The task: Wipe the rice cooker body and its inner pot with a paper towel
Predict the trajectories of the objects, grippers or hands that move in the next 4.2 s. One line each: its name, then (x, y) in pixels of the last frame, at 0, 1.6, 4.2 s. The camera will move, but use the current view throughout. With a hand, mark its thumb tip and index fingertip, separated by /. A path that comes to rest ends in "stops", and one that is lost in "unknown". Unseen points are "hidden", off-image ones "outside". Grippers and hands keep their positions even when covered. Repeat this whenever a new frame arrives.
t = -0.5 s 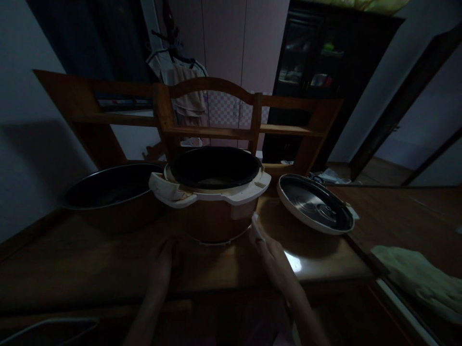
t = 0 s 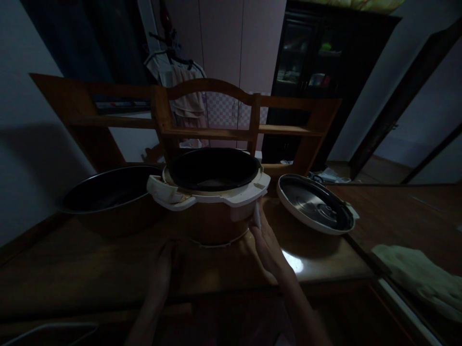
white paper towel: (257, 215) (253, 223) (210, 224)
right hand: (251, 222)/(257, 196) (249, 246)/(251, 219) (212, 260)/(206, 222)

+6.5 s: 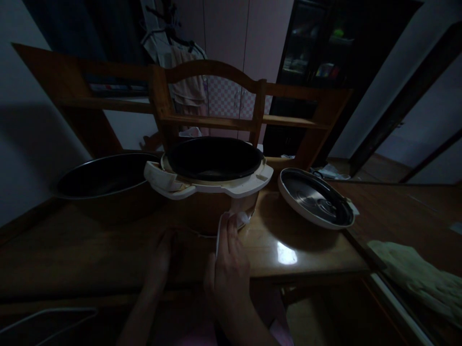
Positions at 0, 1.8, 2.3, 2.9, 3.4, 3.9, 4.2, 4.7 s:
white paper towel: (235, 223) (241, 223) (218, 233) (255, 221) (241, 236) (231, 246) (240, 245) hidden
right hand: (218, 255)/(225, 217) (241, 246)/(237, 216) (227, 263)/(213, 235) (260, 225)/(262, 206) (236, 242)/(244, 221) (229, 253)/(220, 243) (243, 255)/(235, 252) unknown

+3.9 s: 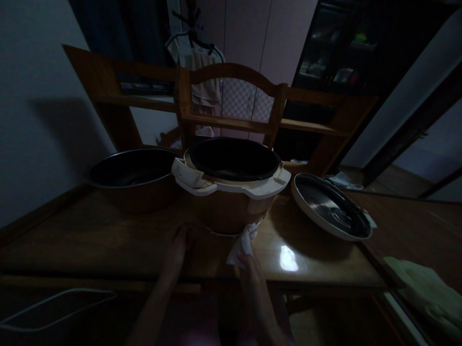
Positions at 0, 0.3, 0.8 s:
white paper towel: (243, 246) (253, 246) hidden
right hand: (241, 252)/(232, 242) (255, 256)/(246, 253) unknown

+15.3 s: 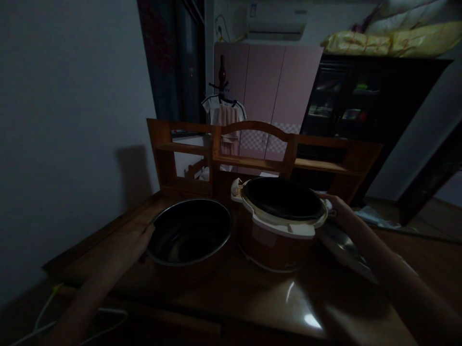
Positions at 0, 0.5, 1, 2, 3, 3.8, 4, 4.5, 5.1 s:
white paper towel: (326, 203) (326, 199) (284, 290) (198, 245) (214, 223) (219, 228) (215, 221) (172, 231) (208, 254)
gold inner pot with black lining: hidden (191, 242) (191, 243) (160, 257) (174, 254) (179, 231) (176, 236) (172, 243) (182, 236)
right hand: (316, 196)/(319, 199) (323, 192)/(327, 201) (288, 298)/(296, 265) (187, 278)/(182, 242) (219, 233)/(212, 215) (226, 246)/(220, 224) (220, 235)/(216, 216) (186, 248)/(166, 225) (223, 276)/(208, 255)

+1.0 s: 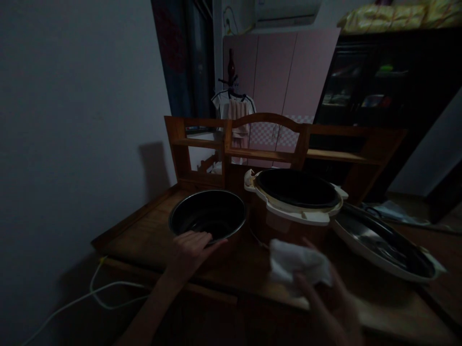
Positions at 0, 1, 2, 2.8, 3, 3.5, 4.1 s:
white paper towel: (296, 264) (217, 223) (229, 207) (233, 213) (229, 206) (195, 210) (225, 233)
gold inner pot with black lining: (209, 225) (184, 233) (196, 231) (198, 214) (195, 218) (193, 224) (201, 219)
left hand: (221, 239)/(208, 247) (181, 251)/(176, 265) (186, 233)/(178, 247) (176, 194)/(171, 205) (169, 198)/(161, 212) (168, 202)/(161, 214) (178, 197)/(175, 206)
right hand: (300, 270)/(308, 244) (208, 250)/(204, 219) (234, 216)/(227, 200) (240, 229)/(234, 209) (235, 219)/(230, 201) (206, 226)/(190, 204) (239, 252)/(225, 233)

